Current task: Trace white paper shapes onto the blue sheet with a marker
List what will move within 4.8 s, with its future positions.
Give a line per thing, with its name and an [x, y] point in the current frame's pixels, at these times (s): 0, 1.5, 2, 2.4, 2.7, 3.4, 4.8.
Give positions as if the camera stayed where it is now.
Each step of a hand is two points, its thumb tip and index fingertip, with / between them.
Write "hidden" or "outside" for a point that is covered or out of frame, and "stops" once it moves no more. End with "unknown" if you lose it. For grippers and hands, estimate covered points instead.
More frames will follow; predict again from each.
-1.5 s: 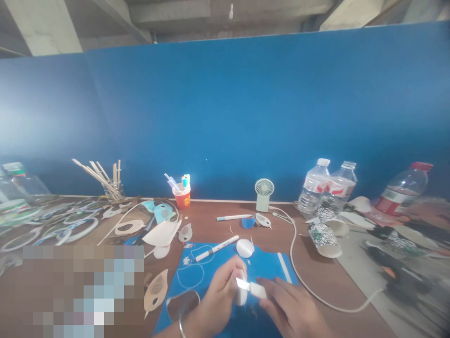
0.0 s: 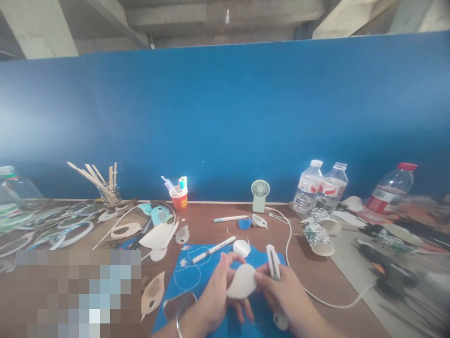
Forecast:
white teardrop-shaped cutout: [243, 282] [235, 241] [244, 263] [246, 264] [248, 264] [248, 264] [249, 277]
white marker with dark band: [213, 249] [213, 249] [213, 249] [213, 249] [213, 243] [211, 238] [211, 238]
left hand: [232, 257]/[245, 260] [226, 250]/[236, 250] [242, 274]/[246, 264] [240, 275]/[238, 241] [240, 273]/[236, 246] [240, 266]/[238, 251] [245, 275]/[247, 260]
right hand: [255, 271]/[259, 280] [267, 258]/[264, 261] [267, 257]/[264, 264] [263, 262]/[261, 257] [262, 259]/[261, 267] [260, 262]/[259, 269] [257, 269]/[261, 274]

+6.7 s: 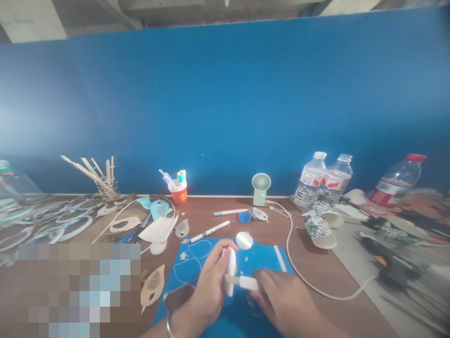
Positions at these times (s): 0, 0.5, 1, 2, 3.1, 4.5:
white teardrop-shaped cutout: [231, 272] [230, 273] [233, 275] [231, 273] [233, 276] [245, 273]
white utility knife: [251, 284] [252, 284] [251, 284] [252, 280] [253, 279] [273, 267]
left hand: [226, 248]/[235, 252] [225, 248]/[234, 258] [228, 250]/[238, 259] [228, 248]/[236, 259] [229, 249]/[237, 261] [243, 263]/[242, 255]
right hand: [254, 289]/[258, 289] [255, 290]/[259, 290] [254, 289]/[259, 289] [255, 287]/[261, 289] [256, 286]/[263, 290] [254, 266]/[261, 279]

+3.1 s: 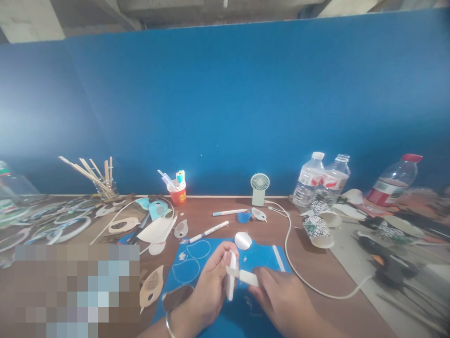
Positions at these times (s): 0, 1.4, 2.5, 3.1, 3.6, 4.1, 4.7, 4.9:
white teardrop-shaped cutout: [231, 276] [243, 273] [243, 269] [242, 261] [234, 255] [236, 257] [237, 260] [244, 268]
white utility knife: [251, 279] [271, 267] [275, 263] [268, 261] [258, 267] [259, 269] [273, 268] [270, 267]
left hand: [227, 249]/[235, 261] [242, 263]/[241, 255] [252, 296]/[236, 256] [247, 279]/[235, 256] [242, 271]/[233, 253] [243, 274]/[236, 255] [241, 274]/[227, 255] [248, 283]/[235, 264]
right hand: [254, 286]/[261, 289] [253, 266]/[259, 279] [258, 262]/[262, 273] [268, 260]/[258, 268] [265, 276]/[258, 268] [264, 276]/[257, 270] [274, 250]/[261, 260] [255, 266]/[257, 269]

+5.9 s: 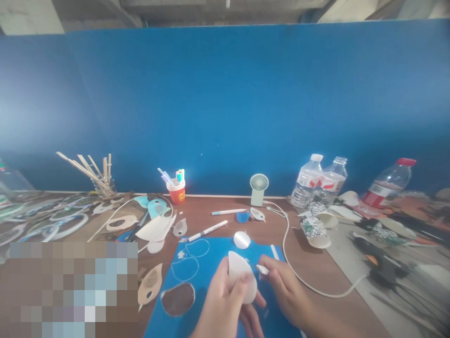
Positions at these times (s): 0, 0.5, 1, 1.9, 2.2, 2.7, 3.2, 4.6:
white teardrop-shaped cutout: [242, 277] [247, 285] [247, 285] [247, 284] [247, 285] [250, 286] [251, 286] [236, 266]
white utility knife: [264, 270] [262, 278] [261, 277] [261, 275] [262, 275] [261, 275] [261, 274] [270, 264]
left hand: [247, 266]/[247, 276] [252, 274]/[253, 280] [254, 272]/[255, 282] [252, 274]/[254, 282] [252, 274]/[255, 282] [254, 275]/[257, 283] [258, 275]/[259, 281] [245, 269]/[237, 264]
right hand: [269, 269]/[267, 286] [269, 277]/[265, 294] [268, 276]/[265, 294] [268, 276]/[265, 291] [268, 276]/[265, 292] [267, 275]/[263, 292] [268, 275]/[265, 291] [276, 256]/[269, 283]

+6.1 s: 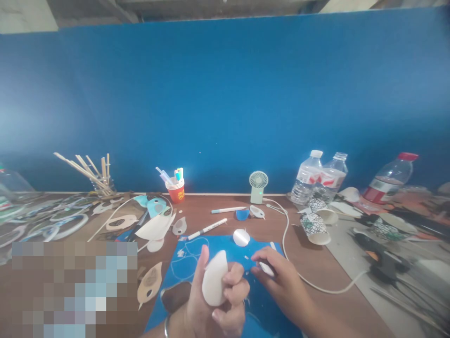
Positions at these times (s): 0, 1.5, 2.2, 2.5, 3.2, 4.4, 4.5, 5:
white teardrop-shaped cutout: [215, 279] [231, 270] [239, 275] [237, 275] [238, 275] [245, 279] [246, 281] [247, 285]
white utility knife: [266, 269] [252, 273] [255, 269] [256, 270] [256, 270] [272, 257] [276, 258] [279, 263]
left hand: [207, 247]/[225, 283] [222, 248]/[234, 267] [232, 257]/[241, 272] [231, 255]/[238, 269] [233, 256]/[238, 269] [242, 262]/[248, 265] [243, 261]/[248, 267] [245, 266]/[251, 273]
right hand: [255, 266]/[254, 264] [260, 278]/[254, 277] [261, 277]/[254, 273] [262, 276]/[255, 274] [262, 275]/[255, 275] [253, 281]/[252, 261] [254, 278]/[254, 266] [254, 289]/[259, 272]

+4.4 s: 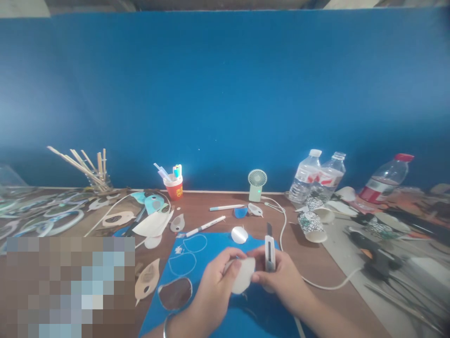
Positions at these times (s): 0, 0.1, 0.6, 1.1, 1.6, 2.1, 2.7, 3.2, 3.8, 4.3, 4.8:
white teardrop-shaped cutout: [243, 276] [243, 277] [245, 282] [233, 253] [231, 252] [231, 252] [228, 247] [241, 265] [210, 241] [212, 240] [210, 237]
white utility knife: [270, 254] [273, 256] [276, 260] [265, 246] [255, 255] [253, 256] [267, 242] [264, 252] [253, 241] [258, 211] [258, 267]
white rounded cutout: [239, 235] [239, 235] [239, 235] [239, 235] [239, 235] [239, 235] [239, 235] [239, 235] [236, 236] [263, 217] [275, 213]
left hand: [240, 259]/[245, 262] [241, 258]/[246, 264] [243, 263]/[248, 269] [240, 260]/[231, 241] [240, 259]/[228, 239] [240, 260]/[231, 243] [234, 254]/[227, 235] [249, 279]/[250, 253] [214, 252]/[218, 232] [213, 250]/[215, 227] [210, 245]/[209, 220]
right hand: [251, 278]/[250, 258] [252, 275]/[251, 263] [252, 286]/[257, 269] [268, 252]/[258, 251] [260, 259]/[251, 255] [258, 259]/[251, 257] [270, 247]/[259, 244] [251, 258]/[256, 266] [252, 252]/[243, 231] [261, 220]/[260, 216] [250, 258]/[237, 280]

